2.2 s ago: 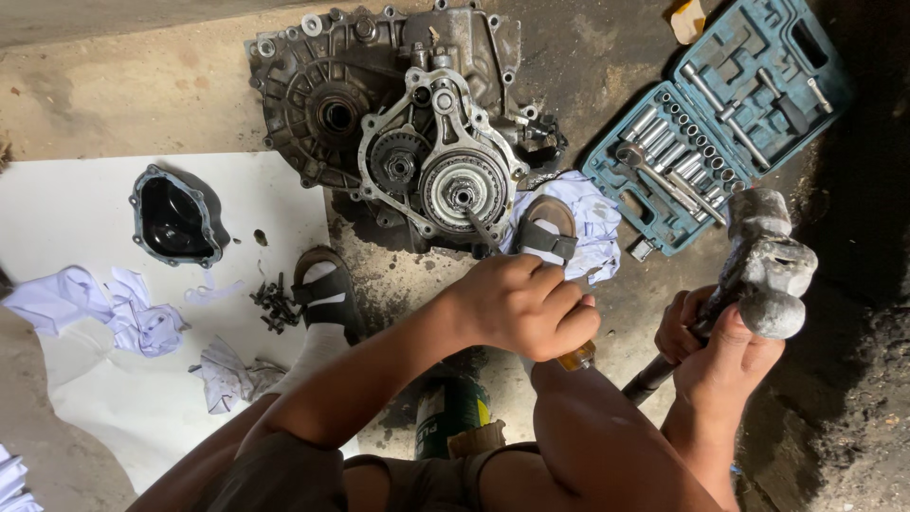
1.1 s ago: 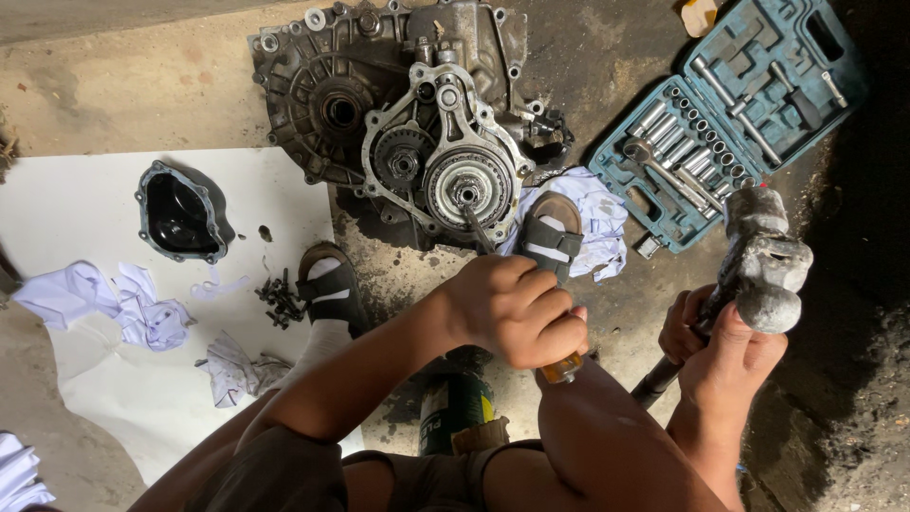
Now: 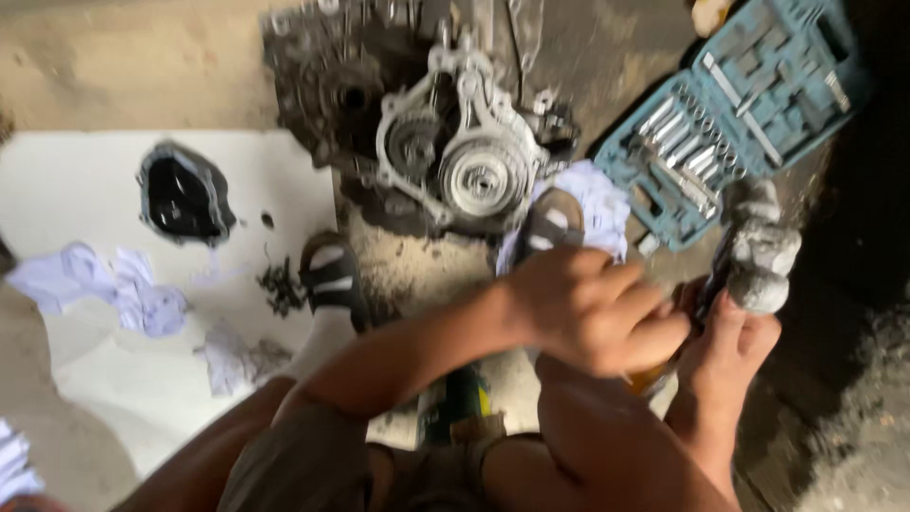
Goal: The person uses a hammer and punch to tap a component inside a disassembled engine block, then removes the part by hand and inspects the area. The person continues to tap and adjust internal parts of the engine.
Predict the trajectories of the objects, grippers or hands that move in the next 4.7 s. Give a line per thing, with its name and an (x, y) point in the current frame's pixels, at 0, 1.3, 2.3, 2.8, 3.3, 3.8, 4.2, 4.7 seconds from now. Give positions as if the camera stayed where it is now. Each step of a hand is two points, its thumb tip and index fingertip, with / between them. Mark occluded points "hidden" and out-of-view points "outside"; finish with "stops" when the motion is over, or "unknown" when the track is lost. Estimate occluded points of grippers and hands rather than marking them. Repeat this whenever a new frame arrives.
steel hammer with black handle: (739, 267) (756, 285) (752, 274) (743, 274) (743, 270) (746, 270) (749, 271) (758, 269)
amber-handled screwdriver (punch): (637, 370) (638, 337) (573, 348) (616, 359) (586, 342) (609, 342) (632, 324) (712, 282)
left hand: (662, 308)/(632, 315) (641, 288)/(602, 300) (613, 323)/(565, 304) (664, 305)/(602, 297) (630, 315)/(578, 302) (627, 290)/(587, 296) (669, 292)/(615, 281) (726, 250)/(697, 236)
right hand: (732, 282)/(699, 311) (762, 307)/(713, 326) (750, 297)/(704, 315) (740, 294)/(698, 319) (743, 293)/(697, 316) (747, 293)/(703, 313) (748, 293)/(703, 316) (758, 298)/(715, 316)

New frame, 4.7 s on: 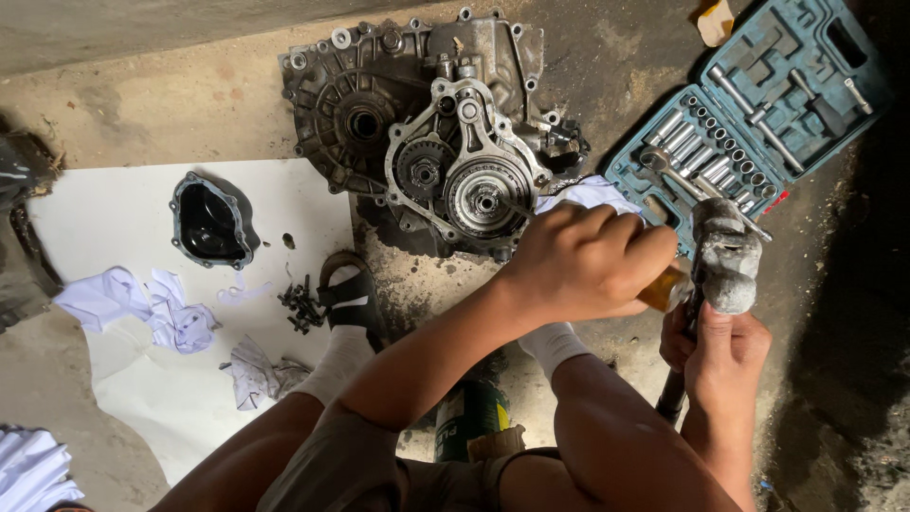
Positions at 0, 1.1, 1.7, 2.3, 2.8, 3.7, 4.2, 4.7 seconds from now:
steel hammer with black handle: (718, 276) (890, 432) (846, 325) (757, 284) (747, 280) (731, 273) (719, 257) (862, 310)
amber-handled screwdriver (punch): (653, 284) (665, 250) (673, 281) (671, 239) (669, 230) (665, 214) (664, 210) (655, 228)
left hand: (664, 259)/(637, 249) (662, 234)/(645, 228) (650, 246)/(645, 252) (650, 222)/(643, 216) (643, 217)/(646, 207) (654, 220)/(645, 193) (646, 211)/(642, 194) (644, 232)/(632, 216)
right hand: (716, 300)/(687, 318) (909, 452)/(824, 386) (845, 367)/(781, 340) (754, 311)/(708, 315) (739, 304)/(695, 315) (730, 300)/(690, 312) (719, 284)/(690, 301) (847, 345)/(778, 336)

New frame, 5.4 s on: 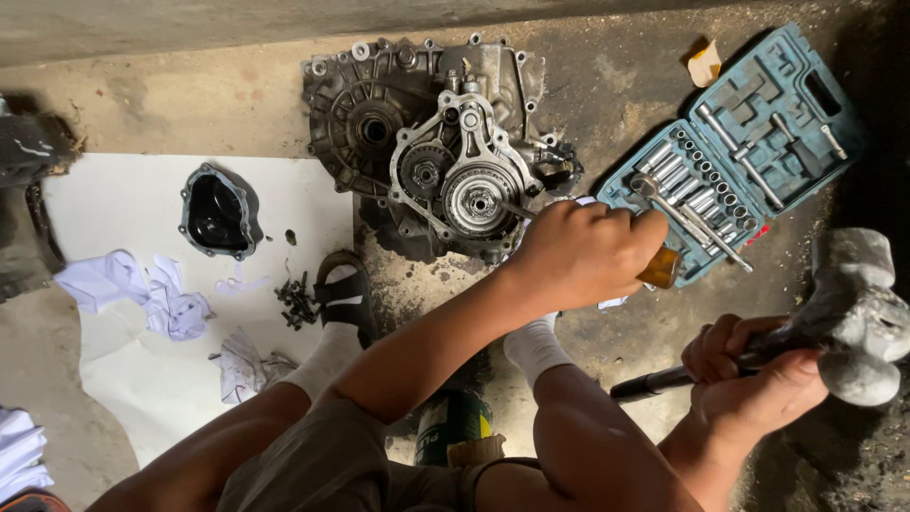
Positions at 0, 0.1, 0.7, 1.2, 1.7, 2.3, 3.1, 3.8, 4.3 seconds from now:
steel hammer with black handle: (810, 327) (800, 314) (741, 286) (726, 281) (716, 278) (711, 282) (693, 293) (693, 302) (693, 308)
amber-handled screwdriver (punch): (648, 265) (647, 249) (644, 221) (647, 206) (637, 250) (619, 266) (636, 252) (625, 261) (625, 266)
left hand: (633, 240)/(633, 233) (637, 227)/(629, 219) (629, 213)/(622, 204) (639, 217)/(624, 194) (636, 262)/(622, 225) (631, 256)/(609, 242) (631, 255)/(622, 229) (635, 248)/(625, 231) (631, 263)/(625, 237)
right hand: (822, 369)/(741, 353) (800, 355)/(733, 341) (739, 314)/(691, 318) (725, 303)/(684, 323) (716, 298)/(678, 323) (709, 306)/(670, 321) (688, 317)/(660, 327) (688, 327)/(659, 336) (680, 324)/(660, 339)

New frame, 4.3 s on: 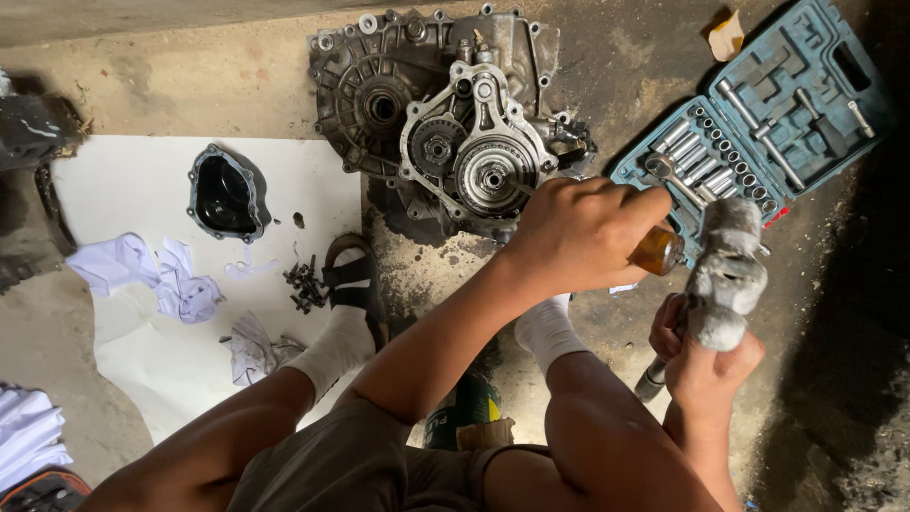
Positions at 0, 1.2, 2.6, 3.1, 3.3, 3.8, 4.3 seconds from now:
steel hammer with black handle: (714, 293) (886, 370) (781, 303) (738, 289) (742, 289) (752, 281) (790, 298)
amber-handled screwdriver (punch): (646, 247) (703, 262) (670, 222) (665, 223) (659, 230) (642, 220) (676, 223)
left hand: (652, 244)/(648, 216) (682, 214)/(675, 222) (657, 212)/(650, 189) (658, 214)/(648, 196) (652, 220)/(639, 208) (645, 211)/(638, 203) (660, 210)/(656, 196)
right hand: (700, 309)/(678, 324) outside/(802, 367) (765, 328)/(725, 316) (722, 300)/(693, 314) (716, 305)/(702, 293) (721, 303)/(698, 298) (777, 335)/(729, 317)

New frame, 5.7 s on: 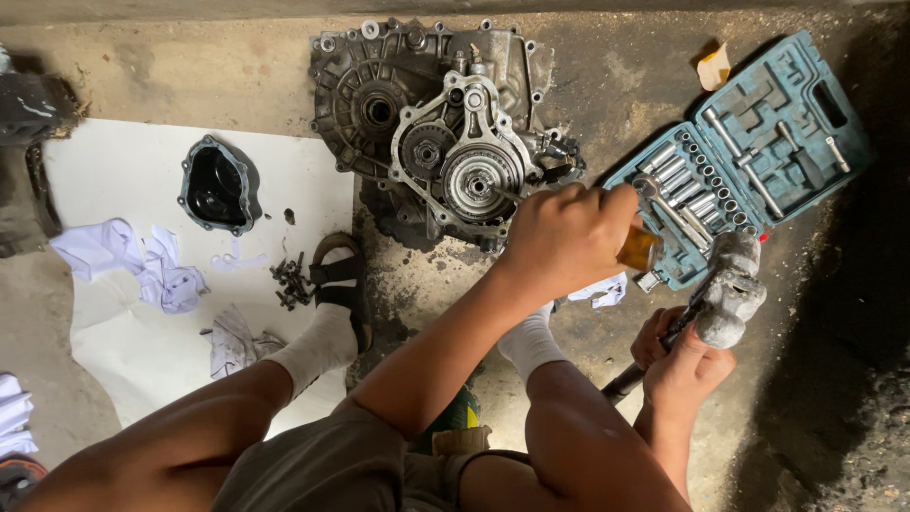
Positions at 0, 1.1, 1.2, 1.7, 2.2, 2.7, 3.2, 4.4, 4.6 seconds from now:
steel hammer with black handle: (711, 303) (824, 453) (707, 313) (724, 312) (701, 302) (694, 311) (818, 460) (723, 310) (722, 305)
amber-handled screwdriver (punch): (628, 246) (621, 252) (620, 251) (622, 276) (601, 265) (604, 261) (602, 258) (622, 228) (623, 231)
left hand: (637, 210)/(612, 223) (597, 238)/(598, 230) (602, 233)/(601, 225) (613, 249)/(606, 245) (596, 238)/(585, 240) (600, 243)/(589, 238) (582, 243)/(584, 236) (608, 234)/(600, 210) (613, 234)/(603, 210)
right hand: (703, 319)/(662, 332) (779, 409)/(751, 377) (660, 323)/(655, 322) (708, 342)/(671, 326) (685, 326)/(651, 325) (677, 338)/(646, 328) (797, 437)/(750, 396) (712, 342)/(673, 325) (707, 335)/(670, 327)

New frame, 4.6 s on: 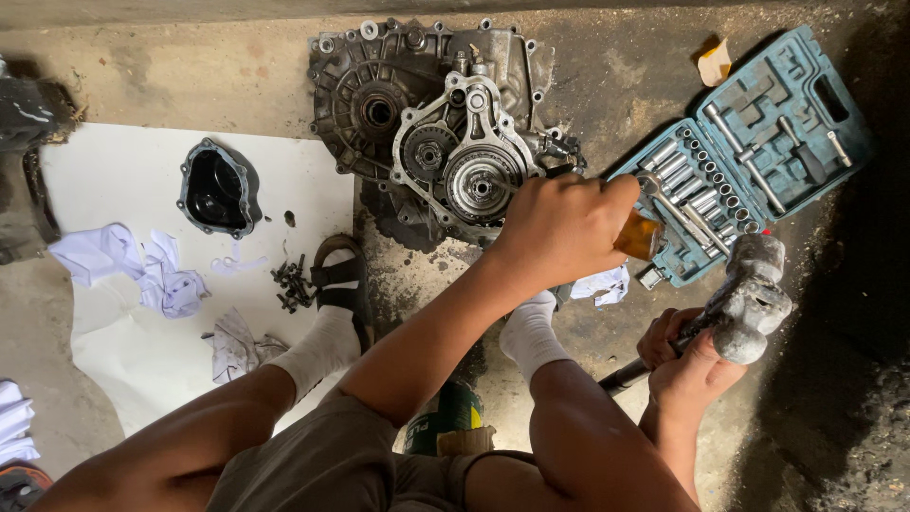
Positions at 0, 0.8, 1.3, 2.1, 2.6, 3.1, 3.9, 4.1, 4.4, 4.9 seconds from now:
steel hammer with black handle: (729, 307) (708, 304) (701, 305) (814, 413) (755, 324) (705, 290) (697, 286) (691, 282) (688, 279) (681, 277)
amber-handled screwdriver (punch): (628, 233) (606, 288) (618, 269) (631, 240) (638, 241) (638, 242) (644, 238) (640, 232) (629, 215) (639, 239)
left hand: (618, 237)/(609, 213) (601, 249)/(587, 253) (623, 248)/(612, 239) (616, 238)/(612, 210) (621, 221)/(620, 212) (625, 242)/(620, 213) (632, 231)/(624, 209) (635, 242)/(622, 206) (608, 219)/(599, 200) (631, 223)/(613, 215)
right hand: (715, 338)/(676, 329) (696, 326)/(661, 330) (683, 325)/(652, 329) (730, 355)/(704, 351) (741, 360)/(699, 343) (700, 315)/(662, 324) (690, 305)/(655, 321) (682, 302)/(652, 320) (678, 300)/(647, 319) (674, 300)/(642, 316)

